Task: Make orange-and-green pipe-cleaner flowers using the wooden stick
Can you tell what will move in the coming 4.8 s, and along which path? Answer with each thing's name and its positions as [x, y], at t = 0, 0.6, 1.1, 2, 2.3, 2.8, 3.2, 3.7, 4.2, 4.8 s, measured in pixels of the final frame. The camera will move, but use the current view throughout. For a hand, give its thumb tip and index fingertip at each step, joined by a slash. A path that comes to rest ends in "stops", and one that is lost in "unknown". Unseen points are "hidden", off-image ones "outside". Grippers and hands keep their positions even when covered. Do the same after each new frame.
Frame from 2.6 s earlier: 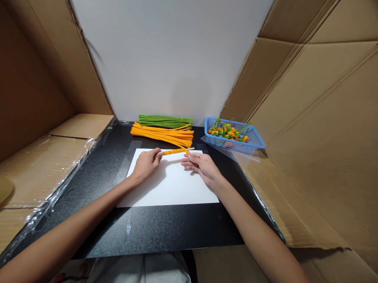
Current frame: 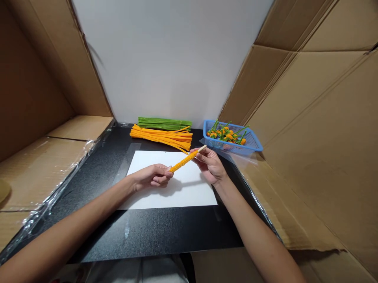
wooden stick: [184, 162] [181, 159] [181, 160] [180, 158] [182, 155] [180, 156] [177, 160] [171, 162] [170, 162] [172, 158]
orange pipe cleaner: [184, 162] [182, 159] [180, 160] [179, 160] [180, 156] [180, 157] [177, 161] [173, 162] [171, 163] [171, 160]
left hand: [170, 174]/[166, 177] [176, 164]/[174, 159] [176, 166]/[177, 171] [175, 166]/[172, 152] [170, 164]/[167, 160] [167, 163]/[166, 165] [169, 167]/[168, 170] [167, 166]/[168, 170] [166, 163]/[166, 169] [170, 165]/[170, 158]
right hand: [196, 154]/[196, 151] [187, 154]/[189, 152] [184, 156]/[185, 153] [190, 153]/[192, 152] [194, 151]/[197, 150] [192, 151]/[194, 150] [185, 156]/[185, 155] [174, 160]/[174, 159] [171, 161]/[170, 159] [176, 158]/[178, 157]

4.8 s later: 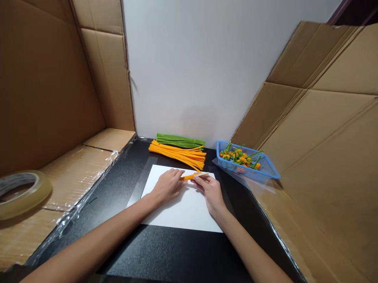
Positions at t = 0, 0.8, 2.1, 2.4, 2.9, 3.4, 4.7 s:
wooden stick: [190, 177] hidden [262, 189] [273, 200] stops
orange pipe cleaner: [187, 178] hidden [173, 168] [176, 177] [168, 179] [166, 176] [166, 174]
left hand: [185, 183]/[186, 176] [184, 185]/[184, 187] [172, 169]/[170, 173] [178, 178]/[176, 170] [171, 182]/[170, 176] stops
right hand: [193, 177]/[194, 176] [191, 179]/[190, 190] [279, 196]/[273, 203] [285, 209]/[281, 212] [241, 191]/[238, 186] [187, 144]/[186, 145] [185, 124]/[185, 128]

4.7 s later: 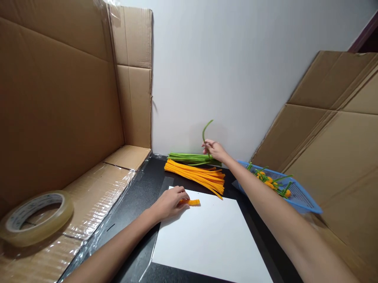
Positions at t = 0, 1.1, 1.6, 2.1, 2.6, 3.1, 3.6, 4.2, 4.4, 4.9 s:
orange pipe cleaner: [190, 203] [199, 209] [199, 209] [199, 209] [199, 209] [200, 212] [197, 212] [208, 221] stops
green pipe cleaner: [205, 140] [165, 145] [210, 201] [203, 213] [222, 212] [231, 215] [247, 230] [253, 240] [253, 241] [248, 241]
left hand: [189, 206]/[189, 202] [157, 147]/[159, 148] [195, 202]/[196, 202] [192, 209]/[192, 205] [167, 184]/[169, 186] [187, 206]/[188, 201] [189, 206]/[188, 203] [194, 214]/[198, 212] stops
right hand: [202, 143]/[202, 147] [205, 157]/[205, 164] [238, 192]/[221, 200] [219, 229]/[213, 228] [240, 217]/[232, 224] [241, 214]/[241, 213] [202, 218]/[201, 220] [208, 214]/[206, 215] [207, 216]/[203, 216] [209, 216]/[206, 219]

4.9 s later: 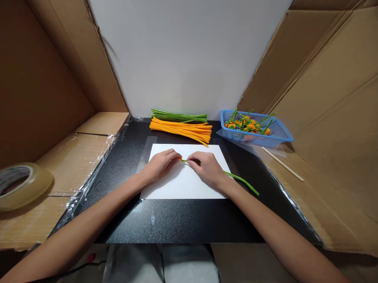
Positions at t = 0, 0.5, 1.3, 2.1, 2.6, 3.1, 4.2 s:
green pipe cleaner: [223, 171] [224, 175] [236, 184] [188, 160] [192, 158] [186, 158] [188, 161]

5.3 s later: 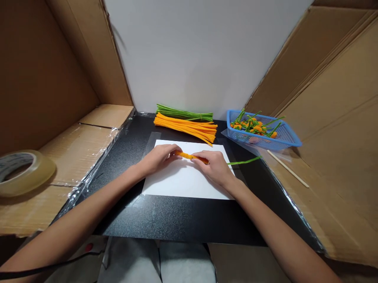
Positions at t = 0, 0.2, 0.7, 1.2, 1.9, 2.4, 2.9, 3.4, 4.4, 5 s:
orange pipe cleaner: [185, 156] [187, 156] [190, 158] [192, 155] [174, 146] [173, 146] [176, 144] [177, 145] [185, 149] [182, 150]
green pipe cleaner: [229, 164] [231, 168] [246, 192] [218, 176] [189, 159] [189, 158] [188, 158] [187, 160] [197, 180] [195, 176]
left hand: [180, 157]/[181, 154] [185, 158]/[184, 154] [188, 160]/[188, 157] [187, 158]/[187, 150] [187, 153]/[187, 150] [189, 156]/[188, 154] [178, 141]/[180, 140] [179, 141]/[177, 142] [187, 152]/[187, 153] [180, 142]/[181, 141]
right hand: [193, 160]/[188, 158] [192, 159]/[188, 158] [190, 160]/[186, 158] [189, 160]/[190, 152] [190, 160]/[188, 163] [187, 159]/[185, 161] [188, 157]/[187, 160] [187, 161]/[186, 164] [184, 158]/[182, 161] [183, 159]/[182, 162]

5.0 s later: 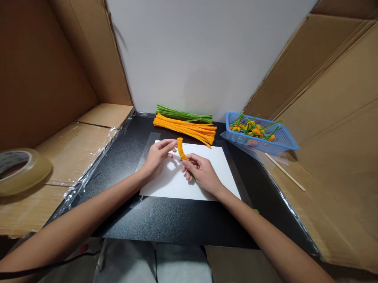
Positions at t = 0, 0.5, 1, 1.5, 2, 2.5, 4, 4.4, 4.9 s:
orange pipe cleaner: [181, 151] [184, 153] [188, 159] [182, 155] [172, 159] [171, 160] [173, 163] [184, 152] [186, 155]
green pipe cleaner: [194, 178] [255, 208] [262, 214] [198, 158] [195, 163] [198, 165] [199, 166] [208, 158] [210, 160]
left hand: [179, 144]/[180, 142] [186, 153]/[183, 149] [189, 161]/[188, 155] [180, 159]/[183, 151] [179, 163]/[182, 163] [180, 165]/[182, 164] [182, 165]/[182, 166] [168, 155]/[169, 146] [169, 151]/[168, 153]
right hand: [182, 161]/[181, 163] [185, 158]/[185, 168] [187, 158]/[183, 161] [196, 158]/[191, 160] [192, 161]/[188, 164] [190, 162]/[186, 163] [190, 164]/[186, 167] [201, 156]/[199, 160] [203, 156]/[199, 152]

